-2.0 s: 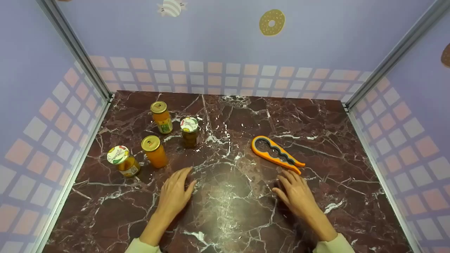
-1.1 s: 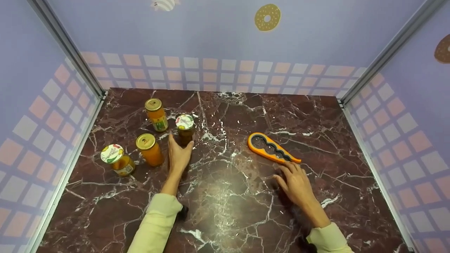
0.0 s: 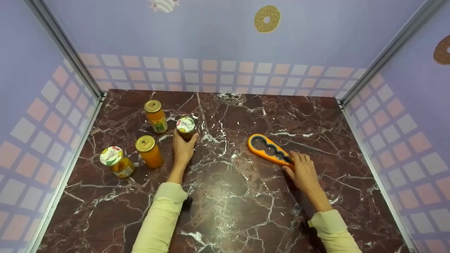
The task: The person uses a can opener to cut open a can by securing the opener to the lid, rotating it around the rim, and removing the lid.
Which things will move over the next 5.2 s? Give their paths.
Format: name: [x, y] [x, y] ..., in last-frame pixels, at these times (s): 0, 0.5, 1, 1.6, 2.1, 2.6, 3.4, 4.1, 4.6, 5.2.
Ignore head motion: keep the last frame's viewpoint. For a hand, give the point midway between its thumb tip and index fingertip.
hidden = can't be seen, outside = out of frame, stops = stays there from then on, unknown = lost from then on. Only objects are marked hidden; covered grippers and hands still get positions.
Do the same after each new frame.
small glass jar of dark preserves: [187, 135] [190, 139] [196, 144] [203, 152] [218, 172] [229, 182] [237, 192] stops
small white patterned jar lid: [186, 124] [189, 129] [195, 135] [203, 143] [220, 162] [232, 173] [240, 183] stops
orange and gray jar opener: [271, 151] [271, 151] [271, 151] [271, 151] [271, 151] [271, 154] [258, 164] [248, 182] stops
left hand: [186, 127] [190, 132] [195, 137] [203, 145] [219, 163] [231, 174] [240, 183] [241, 189] stops
right hand: [284, 156] [282, 155] [281, 155] [281, 155] [280, 157] [282, 160] [267, 170] [257, 183] [254, 186] [261, 187]

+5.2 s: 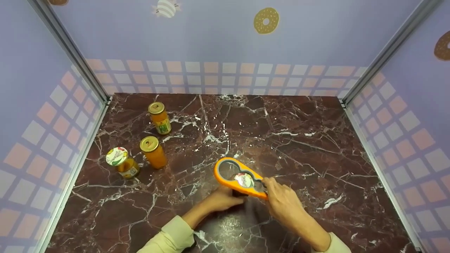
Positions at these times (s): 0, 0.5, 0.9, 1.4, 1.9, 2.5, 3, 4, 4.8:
left hand: [242, 189] [243, 189] [244, 189] [243, 190] [244, 190] [244, 190] [245, 188] [247, 185] [249, 183]
right hand: [262, 186] [260, 193] [264, 198] [262, 196] [263, 194] [261, 181] [261, 178] [262, 174] [259, 170]

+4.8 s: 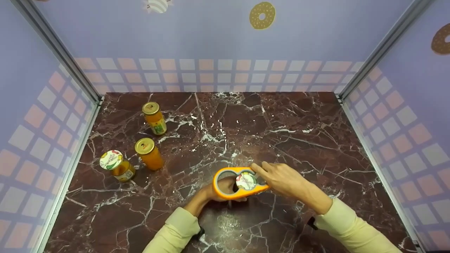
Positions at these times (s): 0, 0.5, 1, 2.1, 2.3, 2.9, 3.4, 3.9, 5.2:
small glass jar of dark preserves: [240, 188] [241, 188] [241, 188] [242, 177] [241, 173] [230, 147] [225, 131] [226, 121] [261, 111]
small white patterned jar lid: [246, 181] [246, 182] [246, 182] [258, 174] [259, 175] [263, 175] [265, 174] [265, 172] [276, 167]
orange and gray jar opener: [250, 181] [249, 181] [250, 181] [260, 174] [261, 175] [265, 175] [266, 174] [267, 172] [277, 168]
left hand: [248, 183] [246, 184] [245, 187] [247, 176] [246, 170] [232, 147] [225, 130] [227, 121] [261, 112]
right hand: [258, 170] [253, 167] [253, 167] [268, 167] [270, 167] [273, 168] [274, 168] [273, 166] [285, 162]

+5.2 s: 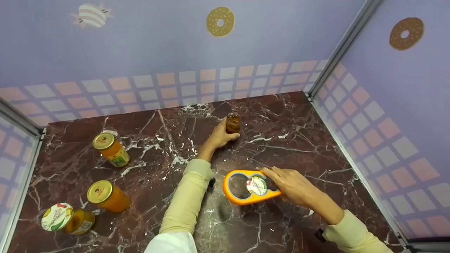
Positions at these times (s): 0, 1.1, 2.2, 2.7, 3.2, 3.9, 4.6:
small white patterned jar lid: [257, 186] [263, 183] [259, 189] [256, 196] [253, 206] [252, 211] [254, 211]
orange and gray jar opener: [258, 186] [265, 183] [260, 189] [256, 196] [253, 204] [252, 209] [254, 209]
left hand: [234, 124] [239, 118] [234, 161] [238, 193] [241, 206] [241, 213] [245, 210]
right hand: [265, 179] [272, 177] [268, 183] [266, 187] [262, 193] [261, 200] [260, 200]

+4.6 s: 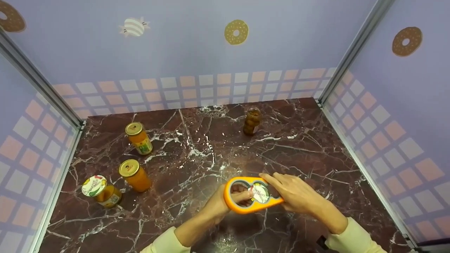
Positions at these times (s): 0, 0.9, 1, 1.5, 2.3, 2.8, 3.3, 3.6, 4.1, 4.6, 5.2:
small white patterned jar lid: [259, 193] [253, 193] [253, 193] [235, 171] [242, 146] [248, 142] [253, 141] stops
orange and gray jar opener: [259, 193] [260, 192] [260, 192] [262, 191] [267, 191] stops
left hand: [251, 190] [248, 191] [247, 191] [231, 174] [236, 148] [240, 140] [247, 140] [248, 141] [248, 144] [246, 140] [241, 145]
right hand: [266, 186] [269, 180] [269, 181] [273, 183] [279, 185] stops

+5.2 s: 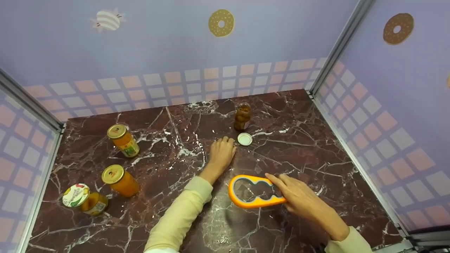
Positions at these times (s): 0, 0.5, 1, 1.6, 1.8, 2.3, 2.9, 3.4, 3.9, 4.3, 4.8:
orange and gray jar opener: [262, 191] [259, 191] [257, 191] [258, 191] [258, 191] [257, 191] [257, 189] [258, 188] [258, 184] [256, 181] [253, 178]
orange-filled jar with gold lid: [121, 181] [121, 181] [121, 181] [121, 181] [121, 181] [121, 181] [120, 179] [135, 177] [165, 180] [186, 182] [211, 187]
left hand: [232, 142] [223, 151] [209, 160] [148, 181] [126, 190] [110, 184] [120, 173] [135, 170] [166, 173] [188, 176] [213, 180]
right hand: [272, 183] [270, 184] [268, 183] [268, 183] [268, 183] [270, 183] [271, 183] [270, 182] [270, 178] [268, 174] [266, 172]

